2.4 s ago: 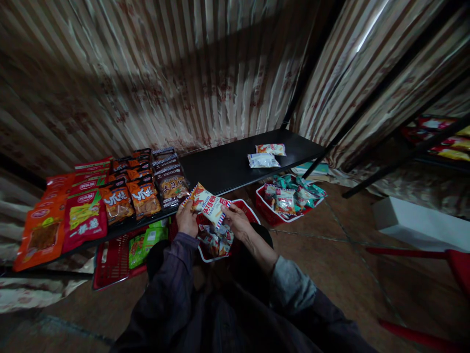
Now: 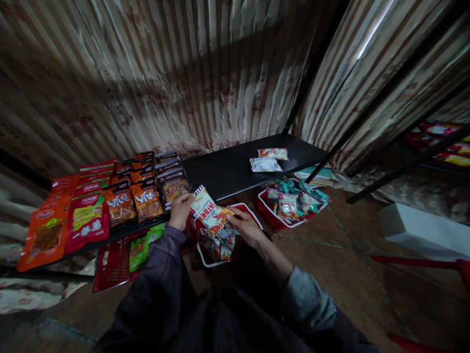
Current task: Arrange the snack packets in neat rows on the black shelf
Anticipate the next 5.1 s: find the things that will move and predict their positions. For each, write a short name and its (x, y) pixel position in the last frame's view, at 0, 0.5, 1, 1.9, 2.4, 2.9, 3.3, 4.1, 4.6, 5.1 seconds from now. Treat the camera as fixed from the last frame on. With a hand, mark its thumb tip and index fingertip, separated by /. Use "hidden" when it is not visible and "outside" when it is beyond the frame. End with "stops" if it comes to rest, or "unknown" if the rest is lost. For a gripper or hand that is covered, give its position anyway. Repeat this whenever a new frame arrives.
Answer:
white and orange snack packet with striped edges: (210, 211) (210, 209) (211, 207) (222, 196) (214, 204) (210, 204) (213, 209) (220, 204) (209, 195) (217, 193)
left hand: (199, 195)/(196, 196) (196, 189)/(194, 192) (199, 187)/(196, 191) (205, 190)/(205, 188) (211, 193)/(211, 194) (200, 193)/(203, 195) (206, 198)/(206, 198) (219, 223)/(214, 216) (209, 214)/(205, 206) (218, 220)/(220, 206)
right hand: (226, 217)/(224, 213) (222, 220)/(222, 215) (224, 219)/(224, 216) (230, 214)/(230, 215) (220, 226)/(212, 227) (221, 227)/(212, 226) (233, 198)/(231, 192) (231, 184)/(232, 189) (222, 199)/(224, 187) (223, 203)/(222, 194)

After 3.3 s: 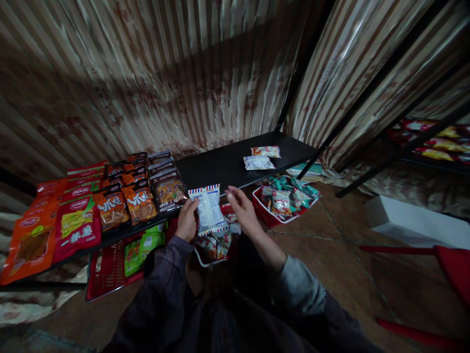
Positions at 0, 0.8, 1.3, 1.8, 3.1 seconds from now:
white and orange snack packet with striped edges: (208, 209) (215, 204) (203, 195) (211, 193) (203, 180)
left hand: (200, 198)/(201, 198) (214, 223)/(209, 216) (205, 214)/(200, 206) (213, 220)/(215, 206) (200, 182)/(199, 183)
right hand: (228, 198)/(226, 191) (225, 184)/(227, 188) (217, 199)/(218, 186) (218, 203)/(216, 193) (212, 186)/(210, 185)

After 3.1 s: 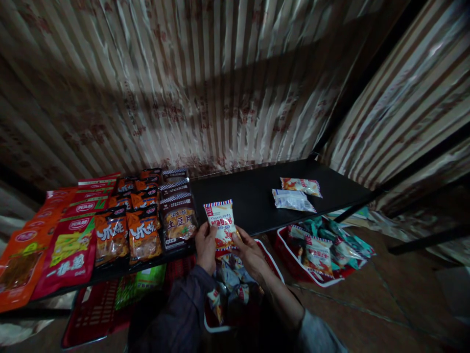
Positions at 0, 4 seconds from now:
white and orange snack packet with striped edges: (222, 225) (198, 180)
left hand: (217, 223)/(215, 220) (210, 198)/(212, 193)
right hand: (233, 233)/(230, 226) (215, 195)/(213, 189)

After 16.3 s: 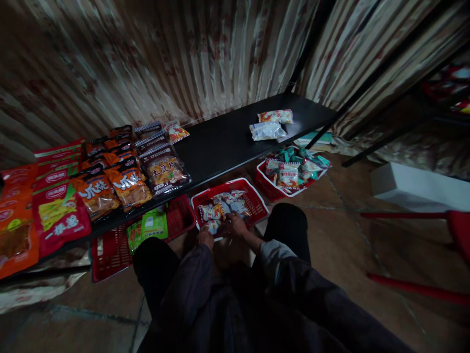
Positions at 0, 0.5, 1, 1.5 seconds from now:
left hand: (208, 235)/(210, 228) (211, 242)/(214, 237) unknown
right hand: (227, 224)/(225, 218) (219, 222)/(214, 216) (233, 204)/(236, 198) (215, 206)/(213, 202)

